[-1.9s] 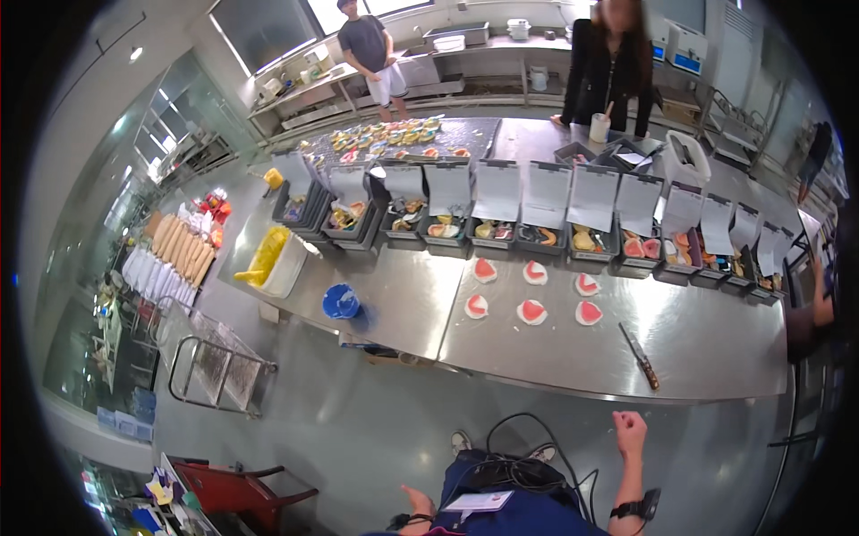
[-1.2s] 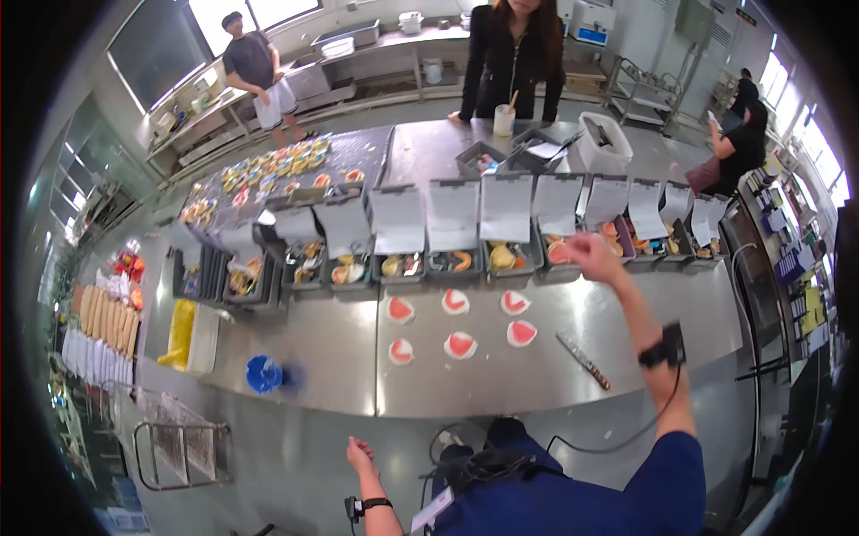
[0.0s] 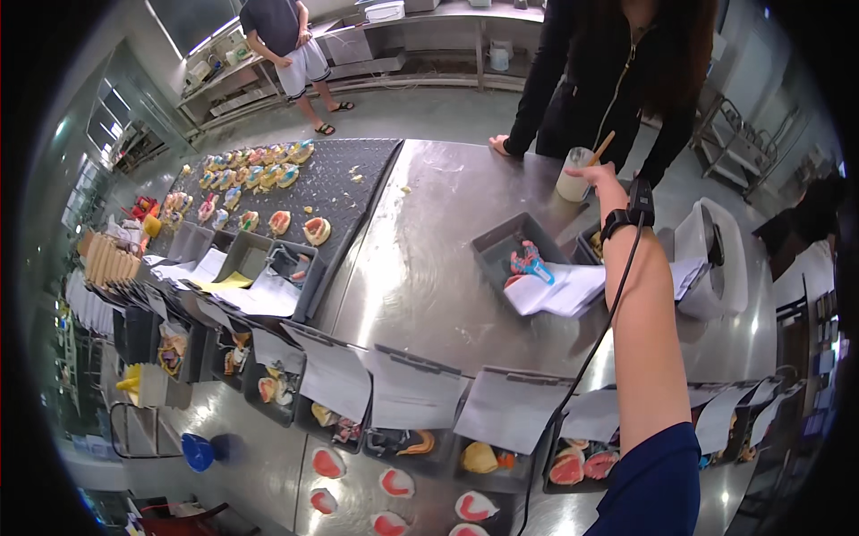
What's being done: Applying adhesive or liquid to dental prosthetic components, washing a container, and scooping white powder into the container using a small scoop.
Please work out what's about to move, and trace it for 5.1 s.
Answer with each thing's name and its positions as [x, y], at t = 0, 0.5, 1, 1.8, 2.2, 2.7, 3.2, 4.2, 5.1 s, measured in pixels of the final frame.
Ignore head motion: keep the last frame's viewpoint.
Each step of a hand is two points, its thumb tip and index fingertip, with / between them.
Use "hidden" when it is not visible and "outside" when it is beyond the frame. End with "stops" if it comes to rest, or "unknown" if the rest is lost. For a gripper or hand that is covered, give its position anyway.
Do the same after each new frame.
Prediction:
white plastic jar: [574, 177] [608, 165] [675, 363] outside outside outside outside [741, 523] [741, 523]
wooden-handled brush: [600, 149] [641, 127] [722, 334] hidden outside outside hidden hidden hidden
left hand: outside outside outside outside outside outside outside/[698, 527] [767, 448]/[765, 440] [769, 453]/[774, 434]
right hand: [564, 170]/[608, 169] [608, 154]/[643, 129] unknown

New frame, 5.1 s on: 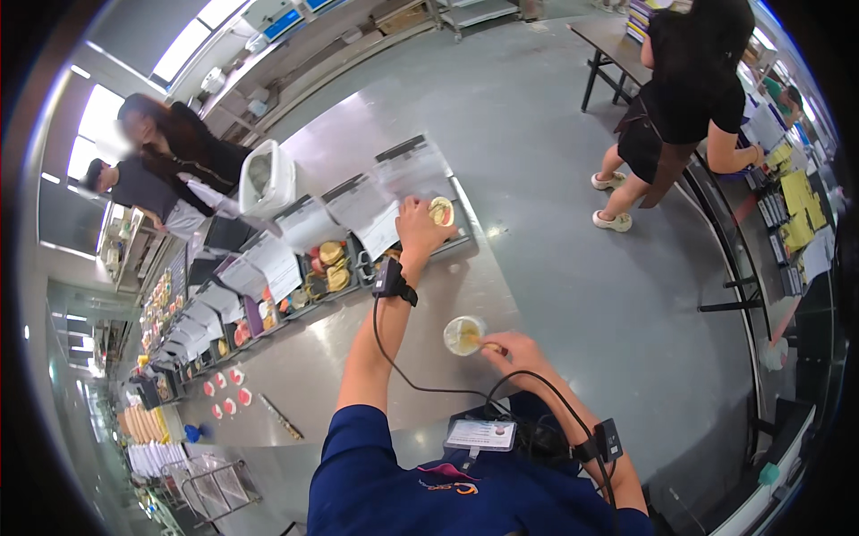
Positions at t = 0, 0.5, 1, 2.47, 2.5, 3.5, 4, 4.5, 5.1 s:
wooden-handled brush: [487, 343] [486, 327] [489, 328] [489, 328] [489, 328] [404, 379] [380, 377] [349, 379] [367, 370]
cream dental cast with pink wax patches: [440, 212] [402, 353] [408, 356] [398, 364] [398, 364] [370, 381] [361, 391] [363, 400] [355, 398]
left hand: [453, 228]/[432, 209] [415, 362]/[397, 347] [406, 363]/[399, 351] [395, 362]/[394, 349] [394, 363]/[395, 351] [362, 373]/[369, 361] [355, 382]/[364, 367] [355, 389]/[363, 371] [350, 387]/[359, 371]
right hand: [486, 354]/[485, 342] [489, 340]/[497, 317] [430, 373]/[443, 365] [413, 374]/[421, 362] [415, 379]/[423, 366] [431, 355]/[428, 357] [390, 344]/[397, 345] [352, 345]/[363, 346] [368, 328]/[378, 337]

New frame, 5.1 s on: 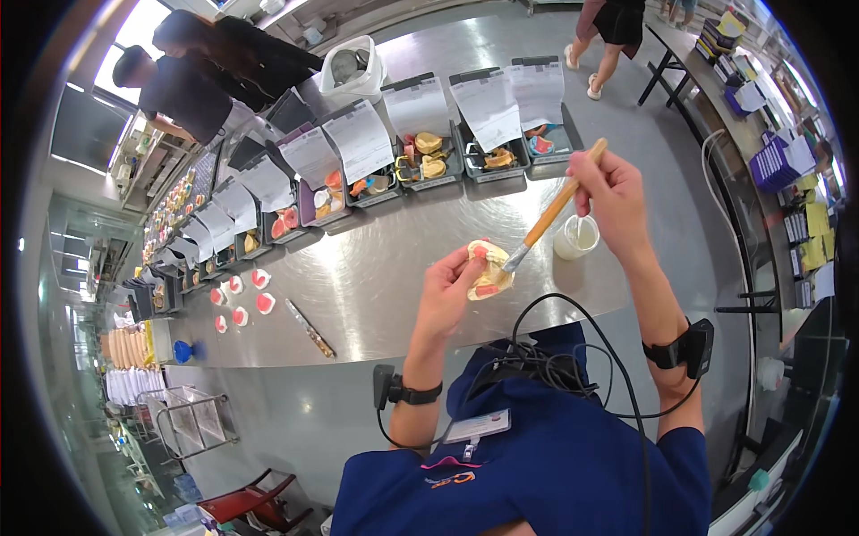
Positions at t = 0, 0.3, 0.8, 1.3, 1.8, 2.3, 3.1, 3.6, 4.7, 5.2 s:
wooden-handled brush: [552, 210] [633, 188] [682, 282] [686, 280] [673, 283] [671, 291] [670, 289] [657, 211] [593, 234] [593, 234]
cream dental cast with pink wax patches: [487, 269] [496, 242] [568, 186] [564, 142] stops
yellow dental cast on dark base: [498, 159] [498, 159] [498, 159] [498, 159] [498, 159] [498, 159] [499, 160] [499, 160] [432, 296] [526, 320]
left hand: [481, 257]/[488, 243] [487, 234]/[493, 228] [563, 180]/[556, 181] [546, 128]/[539, 127] [499, 148]/[499, 147] [485, 127]/[493, 120] [508, 170]/[499, 158] [511, 160]/[491, 156] [417, 284]/[435, 282] [528, 306]/[537, 315]
right hand: [574, 157]/[571, 175] [675, 176]/[665, 181] [719, 286]/[708, 288] [720, 289]/[709, 291] [706, 290]/[695, 291] [703, 304]/[693, 304] [706, 305]/[698, 301] [695, 216]/[687, 218] [617, 364]/[611, 369] [594, 355]/[589, 363]

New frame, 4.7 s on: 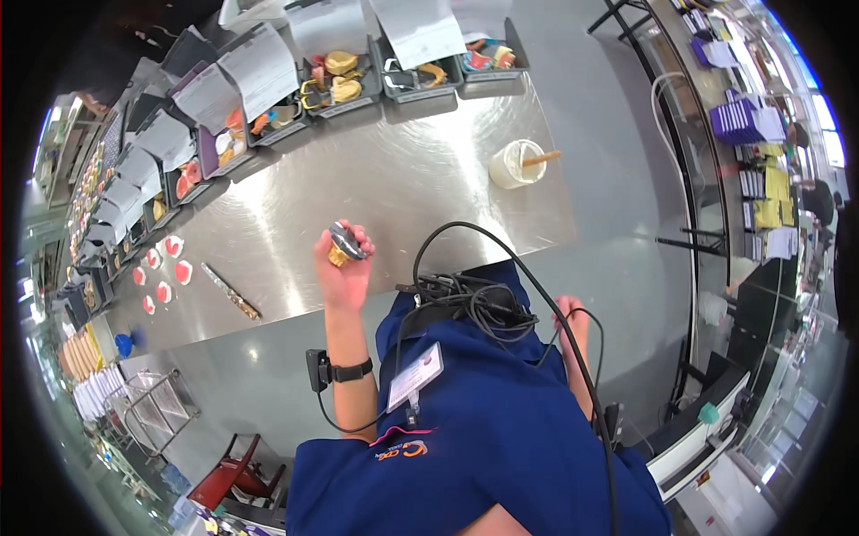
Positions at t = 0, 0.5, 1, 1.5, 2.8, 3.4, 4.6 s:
wooden-handled brush: [540, 159] [540, 159] [540, 159] [540, 159] [569, 160] [590, 167] [566, 131]
yellow dental cast on dark base: [345, 245] [461, 257] [447, 270] [401, 290] [447, 166] [452, 191] [448, 197]
left hand: [326, 232]/[348, 226] [459, 240]/[471, 250] [449, 253]/[459, 257] [393, 266]/[413, 275] [426, 171]/[426, 157] [419, 190]/[424, 169] [423, 181]/[448, 183]
right hand: [563, 298]/[556, 302] [537, 290]/[531, 296] [512, 270]/[509, 265] [472, 266]/[471, 263] [585, 157]/[584, 157] [632, 148]/[619, 150] [618, 88]/[604, 100]

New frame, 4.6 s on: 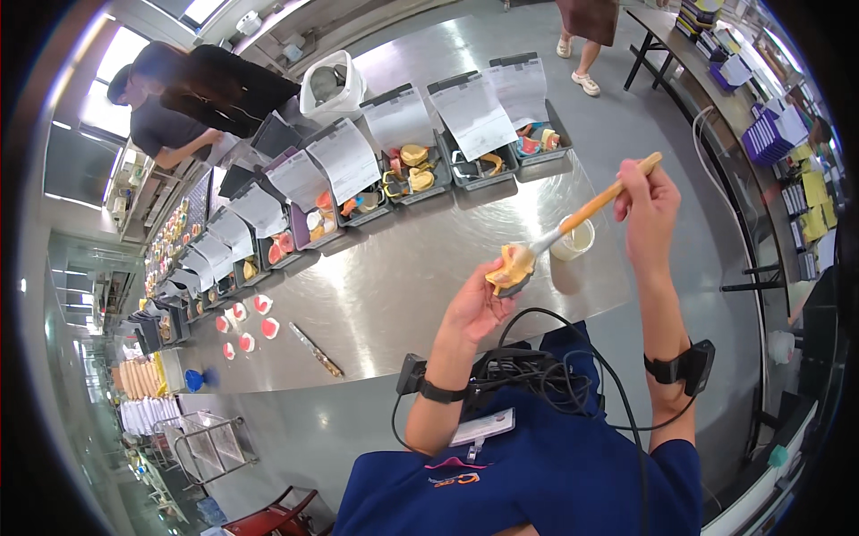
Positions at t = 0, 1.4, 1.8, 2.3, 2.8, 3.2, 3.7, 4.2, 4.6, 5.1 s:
wooden-handled brush: [591, 208] [596, 233] stops
yellow dental cast on dark base: [511, 269] [491, 157] [494, 159] [485, 164] stops
small dark piece: hidden hidden hidden hidden hidden hidden [463, 375] [401, 328] [395, 184] hidden
left hand: [493, 258]/[514, 259] [487, 160]/[483, 159] [490, 154]/[483, 153] [469, 139]/[448, 128] [453, 162]/[431, 159] [373, 381]/[377, 380] [349, 468]/[365, 462] [302, 463]/[304, 459] [293, 438]/[295, 433] [280, 396]/[282, 392]
right hand: [629, 161]/[621, 174] [611, 261]/[630, 215] [638, 289]/[649, 266] [638, 307]/[645, 290] [647, 329]/[653, 315] [655, 302]/[648, 315] [458, 381]/[461, 369] [396, 334]/[395, 317] [400, 194]/[396, 186] [448, 231]/[452, 220]

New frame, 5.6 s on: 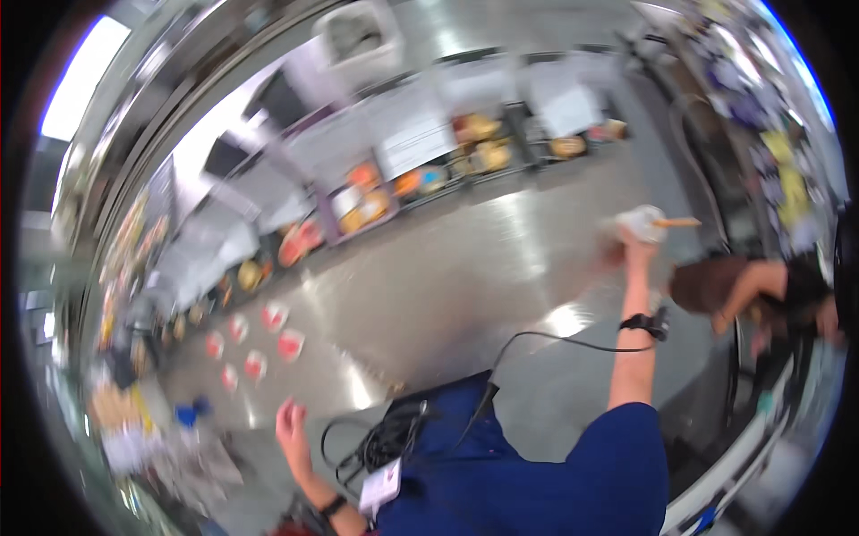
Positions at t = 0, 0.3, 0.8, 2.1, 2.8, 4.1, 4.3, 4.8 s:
white plastic jar: [640, 225] [535, 239] [248, 432] [204, 411] stops
wooden-handled brush: [675, 222] [574, 224] [221, 431] [191, 407] [191, 407] [161, 425] stops
cream dental cast with pink wax arch: hidden hidden hidden [187, 317] [172, 325] [171, 404] [171, 407] [169, 415]
left hand: [296, 409]/[292, 399] [310, 428]/[305, 421] [307, 511]/[306, 507] [189, 322]/[185, 309] [167, 323]/[170, 321] [165, 404]/[169, 392] [164, 406]/[169, 395] [163, 413]/[168, 404]
right hand: [624, 225]/[653, 221] [534, 243]/[556, 210] [273, 429]/[260, 399] [263, 434]/[273, 423] [196, 403]/[200, 391] [162, 433]/[165, 429] [158, 434]/[162, 430] [159, 440]/[162, 435]

